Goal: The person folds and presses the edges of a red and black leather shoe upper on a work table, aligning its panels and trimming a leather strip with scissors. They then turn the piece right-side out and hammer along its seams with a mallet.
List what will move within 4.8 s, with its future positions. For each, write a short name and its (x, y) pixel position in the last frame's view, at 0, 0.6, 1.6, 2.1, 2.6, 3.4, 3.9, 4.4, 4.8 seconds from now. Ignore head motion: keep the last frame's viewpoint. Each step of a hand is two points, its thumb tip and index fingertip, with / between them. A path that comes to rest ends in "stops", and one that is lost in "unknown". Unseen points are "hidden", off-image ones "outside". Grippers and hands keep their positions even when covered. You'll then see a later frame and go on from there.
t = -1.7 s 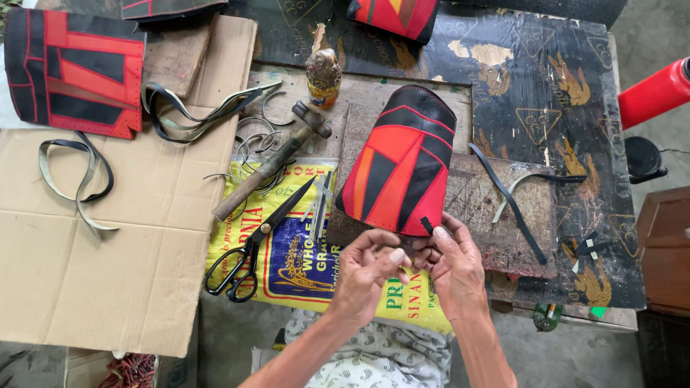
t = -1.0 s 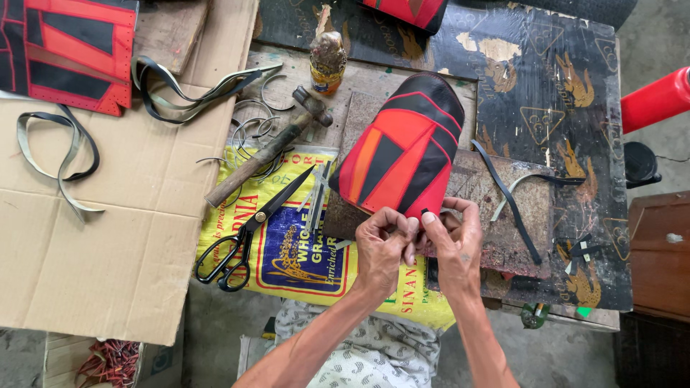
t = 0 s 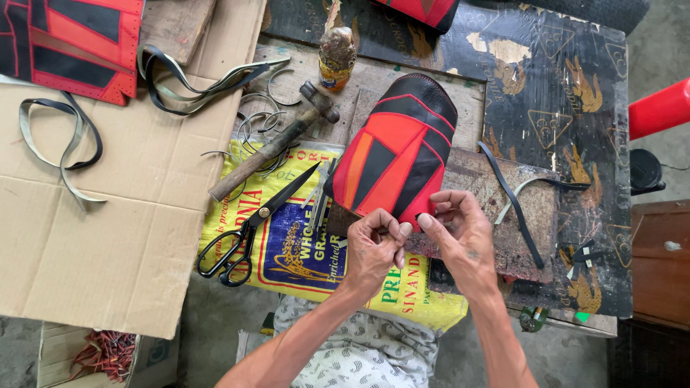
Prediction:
red and black leather shoe upper: (396, 151) (406, 159) (407, 180) (410, 218) (411, 225) (417, 216) (416, 219) (420, 210) (420, 210)
left hand: (409, 227)/(395, 238) (415, 203)/(420, 181) (441, 230)/(434, 164) (426, 169)/(436, 140) (435, 173)/(441, 147) (438, 173)/(450, 138) (437, 174)/(445, 141) (436, 177)/(452, 131) (431, 174)/(454, 128)
right hand: (422, 219)/(436, 198) (454, 196)/(471, 150) (410, 198)/(431, 135) (448, 190)/(454, 139) (456, 179)/(446, 145) (458, 177)/(453, 136) (453, 177)/(451, 135) (459, 174)/(462, 143) (450, 175)/(462, 141)

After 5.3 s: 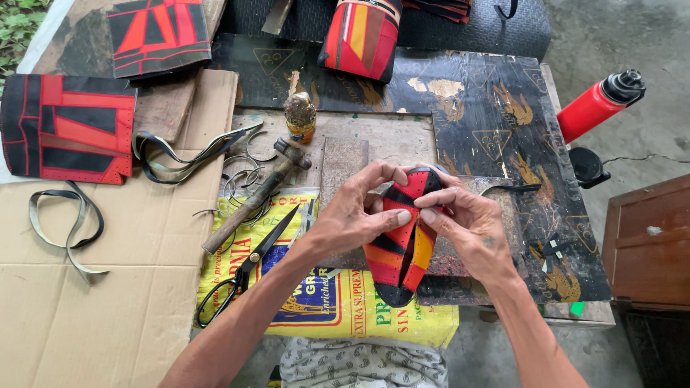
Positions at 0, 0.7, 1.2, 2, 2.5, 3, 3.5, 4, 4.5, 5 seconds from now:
red and black leather shoe upper: (403, 239) (402, 238) (405, 236) (407, 234) (412, 212) (411, 212) (409, 212) (410, 197) (409, 197) (411, 202)
left hand: (410, 218)/(403, 187) (411, 220)/(403, 184) (406, 217)/(401, 199) (403, 224)/(401, 206) (399, 255)/(412, 207) (400, 256)/(414, 202) (397, 259)/(411, 210) (400, 227)/(411, 189) (401, 229)/(411, 192) (405, 232)/(415, 197)
right hand: (428, 215)/(420, 203) (419, 214)/(417, 202) (420, 211)/(419, 203) (419, 219)/(419, 206) (426, 258)/(425, 202) (416, 265)/(422, 198) (412, 265)/(421, 202) (417, 235)/(421, 185) (414, 235)/(419, 184) (420, 234)/(444, 159)

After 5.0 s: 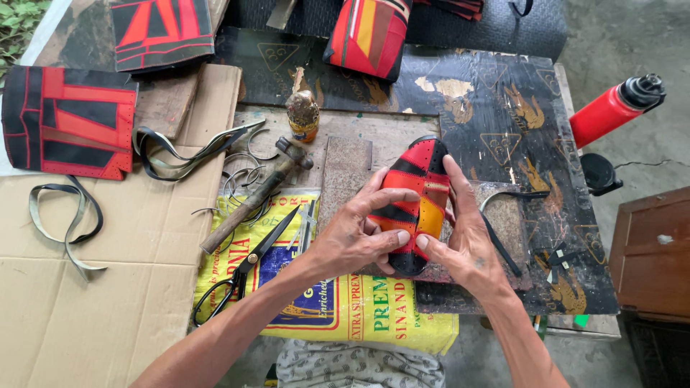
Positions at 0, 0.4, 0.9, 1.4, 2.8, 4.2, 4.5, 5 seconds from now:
red and black leather shoe upper: (413, 205) (410, 203) (412, 203) (410, 202) (395, 207) (393, 214) (390, 214) (404, 226)
left hand: (406, 235)/(418, 200) (406, 215)/(407, 200) (410, 216)/(408, 202) (406, 220)/(405, 205) (399, 224)/(384, 158) (408, 160)/(409, 131) (410, 152)/(411, 127) (435, 149)/(429, 130)
right hand: (421, 238)/(449, 162) (428, 214)/(445, 161) (424, 212)/(443, 160) (422, 213)/(435, 163) (412, 222)/(427, 158) (411, 205)/(432, 135) (419, 211)/(425, 143) (435, 218)/(439, 160)

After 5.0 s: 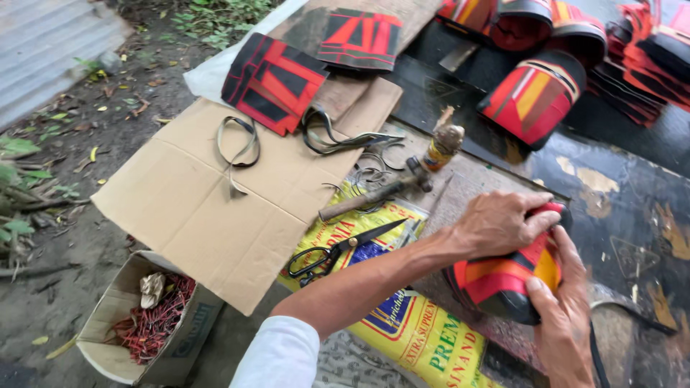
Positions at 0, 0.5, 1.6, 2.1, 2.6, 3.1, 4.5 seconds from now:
red and black leather shoe upper: (509, 269) (511, 249) stops
long black leather strip with pale backing: (340, 142) (340, 142) (337, 131) (342, 144) (397, 119) hidden (454, 284)
black leather strip with pale backing: (320, 138) (320, 138) (339, 132) (344, 146) (300, 156) (269, 189) (288, 172)
left hand: (556, 218)/(553, 199) (339, 171)/(341, 164) (327, 101)/(333, 103) (337, 111)/(343, 110) (280, 118)/(282, 121) (272, 93)/(268, 89) (454, 304)/(463, 308)
right hand: (530, 280)/(557, 230) (547, 267)/(585, 237) (386, 185)/(383, 175) (359, 138)/(351, 143) (531, 20)/(519, 39) unknown

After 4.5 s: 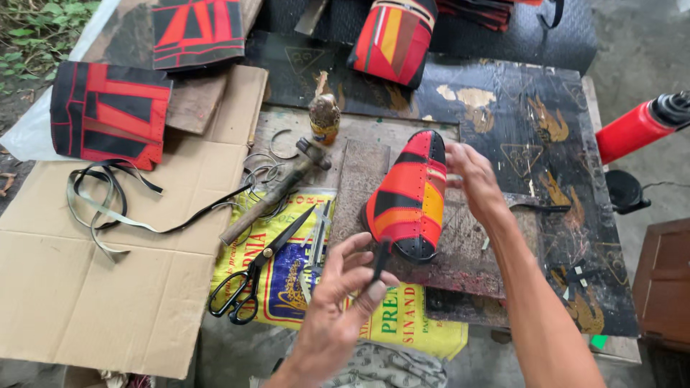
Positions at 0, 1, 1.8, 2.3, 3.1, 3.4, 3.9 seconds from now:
red and black leather shoe upper: (410, 197) (403, 197) (425, 216) (420, 223) (422, 226) (420, 229) (418, 231)
long black leather strip with pale backing: (381, 261) (335, 200) (318, 251) (385, 260) (346, 286) (344, 291) (340, 297)
left hand: (383, 284)/(395, 281) (366, 151)/(377, 154) (323, 185)/(331, 184) (363, 272)/(371, 269) (431, 251)/(422, 253) (435, 256)/(426, 256) (437, 261)/(426, 262)
right hand: (458, 154)/(444, 155) (400, 270)/(419, 246) (484, 225)/(488, 212) (459, 237)/(465, 215) (463, 246)/(449, 225) (463, 252)/(451, 231) (461, 259)/(448, 236)

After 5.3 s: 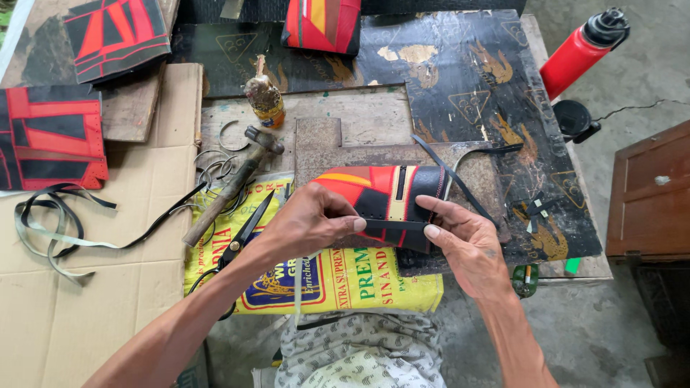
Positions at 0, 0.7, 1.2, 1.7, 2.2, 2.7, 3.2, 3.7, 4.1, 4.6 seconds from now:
long black leather strip with pale backing: (372, 225) (375, 228) (377, 226) (340, 227) (344, 226) (346, 226) (347, 222) (330, 218) (334, 207) (334, 211)
left hand: (363, 225)/(359, 229) (366, 225)/(356, 232) (373, 223)/(362, 226) (329, 227)/(321, 219) (334, 224)/(325, 220) (337, 225)/(328, 219) (336, 220)/(325, 213) (322, 213)/(306, 214) (326, 200)/(309, 200) (327, 205)/(310, 198)
right hand: (429, 230)/(422, 199) (428, 230)/(427, 205) (426, 229)/(432, 209) (425, 235)/(429, 216) (427, 236)/(429, 220) (413, 239)/(426, 206) (405, 229)/(426, 187) (401, 227)/(429, 186) (398, 221)/(422, 188) (381, 237)/(383, 206)

